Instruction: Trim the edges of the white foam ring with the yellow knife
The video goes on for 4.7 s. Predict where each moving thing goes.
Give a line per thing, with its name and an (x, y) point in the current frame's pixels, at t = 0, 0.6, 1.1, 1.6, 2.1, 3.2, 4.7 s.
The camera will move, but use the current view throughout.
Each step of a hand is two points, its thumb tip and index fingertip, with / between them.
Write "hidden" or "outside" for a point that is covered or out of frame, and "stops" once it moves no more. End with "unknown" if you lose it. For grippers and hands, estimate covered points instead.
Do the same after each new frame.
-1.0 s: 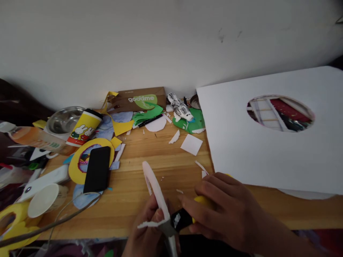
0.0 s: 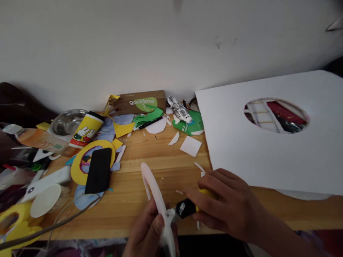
white foam ring: (159, 206) (143, 198) (131, 191) (140, 188) (141, 190) (149, 186) (132, 202)
yellow and black utility knife: (195, 203) (228, 177) (204, 167) (208, 171) (204, 175) (200, 188) (203, 192)
right hand: (194, 214)/(187, 197) (215, 178)/(200, 170) (203, 152)/(201, 162) (199, 169)/(192, 151) (193, 173)/(192, 151) (202, 162)/(180, 161) (211, 170)/(184, 170)

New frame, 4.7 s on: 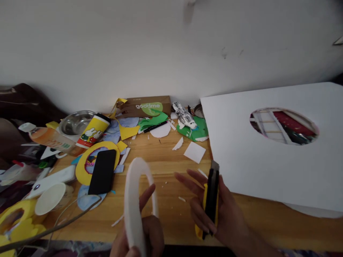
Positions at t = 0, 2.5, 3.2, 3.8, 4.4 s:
white foam ring: (139, 206) hidden (173, 218) stops
yellow and black utility knife: (209, 201) (204, 227) (207, 218) (207, 220) (204, 226)
right hand: (217, 178)/(190, 176) (194, 245)/(192, 205) (200, 236)/(195, 196) (198, 239)/(194, 195) (199, 250)/(192, 199)

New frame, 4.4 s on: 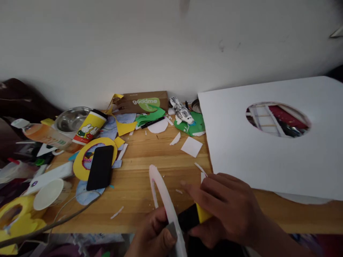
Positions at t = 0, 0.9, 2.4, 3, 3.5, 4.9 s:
left hand: (177, 230)/(181, 235) (169, 211)/(173, 217) (169, 207)/(174, 212) (173, 222)/(175, 228) (167, 206)/(172, 217) (171, 222)/(174, 233)

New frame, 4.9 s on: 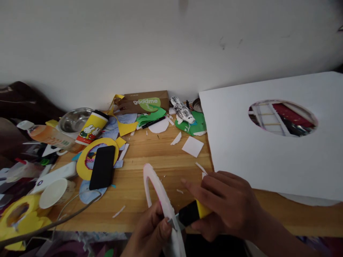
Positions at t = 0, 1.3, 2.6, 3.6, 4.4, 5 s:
white foam ring: (164, 208) (171, 205) (167, 207) (168, 207) (165, 209) (161, 211)
left hand: (169, 222)/(173, 232) (173, 213)/(176, 221) (172, 221)/(176, 232) (171, 215)/(175, 216) (166, 219)/(171, 218) (170, 229)/(176, 223)
right hand: (189, 234)/(184, 187) (193, 233)/(187, 189) (187, 229)/(183, 187) (189, 218)/(186, 180) (197, 232)/(185, 185) (194, 234)/(184, 185)

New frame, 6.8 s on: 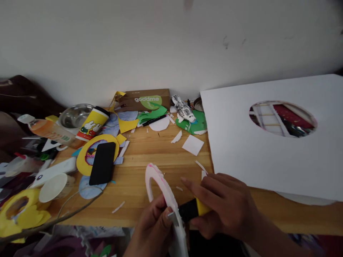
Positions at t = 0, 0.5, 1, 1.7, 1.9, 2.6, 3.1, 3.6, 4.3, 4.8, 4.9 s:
white foam ring: (167, 206) (166, 208) (167, 207) (167, 202) (168, 200) (163, 202) (164, 198) (162, 201) (163, 204) stops
yellow and black utility knife: (197, 208) (199, 203) (195, 206) (197, 194) (197, 197) (191, 199) (192, 199) (199, 183) (198, 201) stops
left hand: (172, 212)/(176, 217) (173, 215)/(181, 220) (169, 202)/(172, 206) (172, 207)/(178, 210) (175, 210)/(180, 214) (165, 196)/(167, 201) (168, 202)/(172, 205) (169, 207)/(172, 204) (168, 198)/(172, 193) (173, 204)/(175, 200) (172, 204)/(177, 202)
right hand: (190, 223)/(185, 181) (191, 219)/(185, 178) (187, 220)/(181, 179) (192, 213)/(185, 173) (191, 215)/(184, 173) (185, 219)/(178, 176) (185, 214)/(181, 176) (192, 193)/(188, 165) (191, 216)/(183, 176) (190, 220)/(182, 177) (189, 220)/(185, 178)

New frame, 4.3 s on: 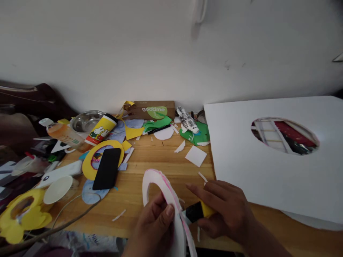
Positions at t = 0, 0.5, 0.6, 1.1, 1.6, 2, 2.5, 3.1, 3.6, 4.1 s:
white foam ring: (168, 212) (172, 212) (170, 211) (171, 208) (173, 203) (173, 204) (170, 204) (165, 204) (165, 203) (168, 204)
left hand: (173, 205)/(176, 201) (177, 212)/(179, 209) (177, 212)/(180, 211) (178, 217)/(181, 216) (173, 201)/(176, 206) (175, 205)/(177, 210) (176, 213)/(176, 215) (175, 217)/(180, 212) (171, 203)/(173, 210) (172, 211)/(174, 213)
right hand: (195, 225)/(188, 185) (194, 229)/(187, 186) (193, 229)/(189, 187) (193, 222)/(190, 184) (193, 232)/(189, 190) (193, 224)/(188, 185) (191, 227)/(186, 186) (190, 219)/(187, 184) (189, 226)/(186, 188) (191, 226)/(187, 188)

